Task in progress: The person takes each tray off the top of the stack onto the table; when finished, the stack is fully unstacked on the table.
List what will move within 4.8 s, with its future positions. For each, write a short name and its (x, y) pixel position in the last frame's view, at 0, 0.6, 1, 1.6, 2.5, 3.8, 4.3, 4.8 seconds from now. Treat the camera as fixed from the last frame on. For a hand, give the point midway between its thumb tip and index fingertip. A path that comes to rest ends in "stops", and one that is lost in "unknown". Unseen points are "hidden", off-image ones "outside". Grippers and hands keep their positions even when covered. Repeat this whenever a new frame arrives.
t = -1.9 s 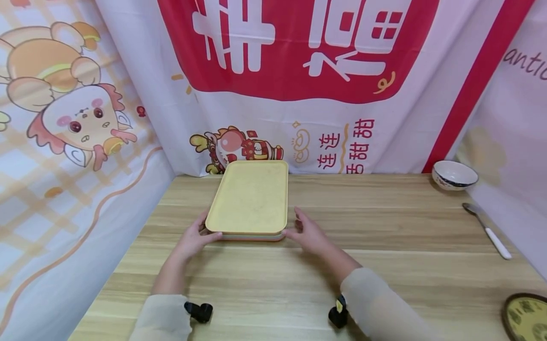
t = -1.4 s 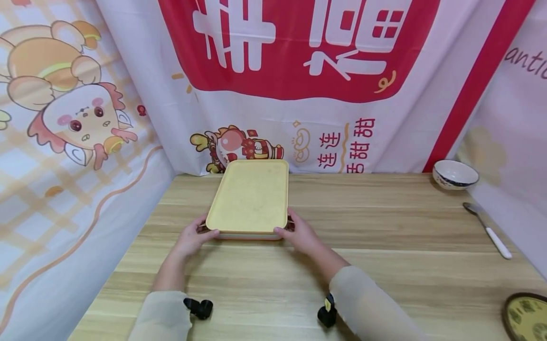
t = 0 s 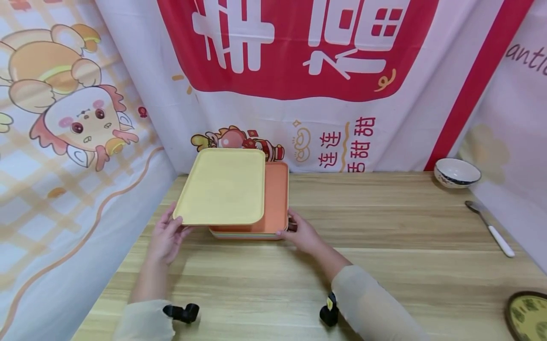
yellow tray: (224, 186) (179, 193) (169, 203) (175, 209) stops
orange tray: (273, 199) (273, 199) (273, 199) (273, 199) (273, 199) (273, 199) (251, 195) (251, 192)
left hand: (177, 209) (129, 221) (117, 227) (120, 234) (121, 240) (207, 220) (211, 224) (211, 223)

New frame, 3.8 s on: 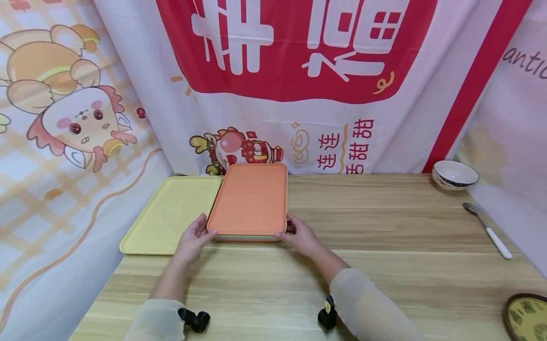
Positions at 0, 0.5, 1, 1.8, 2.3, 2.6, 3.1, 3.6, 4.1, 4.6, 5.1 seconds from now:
orange tray: (250, 198) (250, 197) (250, 194) (251, 186) (275, 174) (301, 175) (336, 188) (337, 203) (324, 201) stops
right hand: (278, 222) (277, 222) (275, 213) (284, 204) (314, 195) (338, 195) (373, 207) (372, 217) (360, 218) (356, 222) (336, 215)

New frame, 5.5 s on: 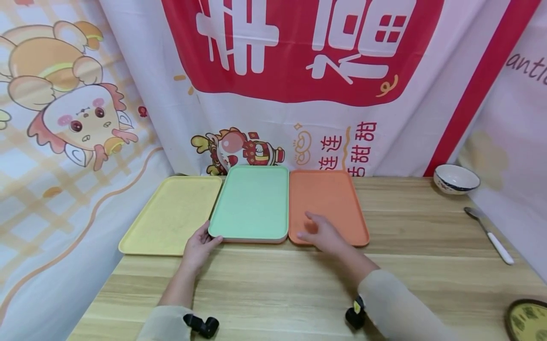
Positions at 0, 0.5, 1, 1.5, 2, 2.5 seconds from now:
green tray: (251, 201) (251, 201) (251, 199) (252, 197) (252, 196) (260, 184)
right hand: (297, 222) (279, 225) (276, 221) (277, 215) (279, 211) (292, 202)

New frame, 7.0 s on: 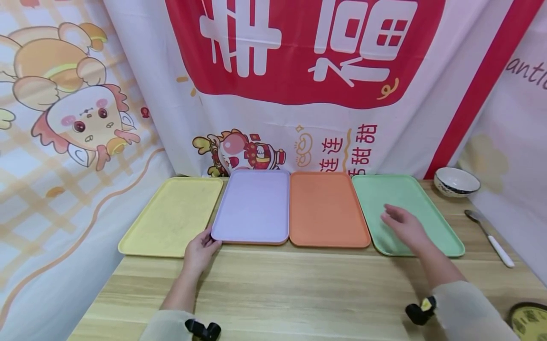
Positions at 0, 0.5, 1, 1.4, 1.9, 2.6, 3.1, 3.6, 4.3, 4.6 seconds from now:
purple tray: (253, 206) (253, 206) (253, 206) (253, 206) (253, 203) (255, 203) (267, 199) (298, 196) (328, 224) (335, 236)
right hand: (377, 209) (313, 218) (284, 229) (281, 231) (280, 222) (280, 218) (300, 213) (336, 202) (372, 204) (379, 211)

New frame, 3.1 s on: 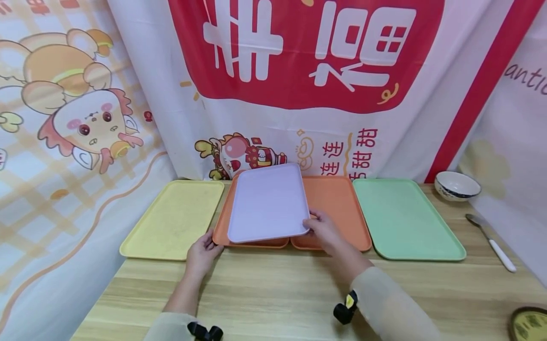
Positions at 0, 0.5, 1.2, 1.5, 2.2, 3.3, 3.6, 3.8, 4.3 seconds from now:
purple tray: (268, 202) (299, 199) (329, 226) (336, 239) (347, 268) (338, 285) (336, 291) (334, 293) hidden
right hand: (301, 216) (337, 205) (372, 207) (380, 214) (382, 228) (364, 240) (361, 245) (359, 246) unknown

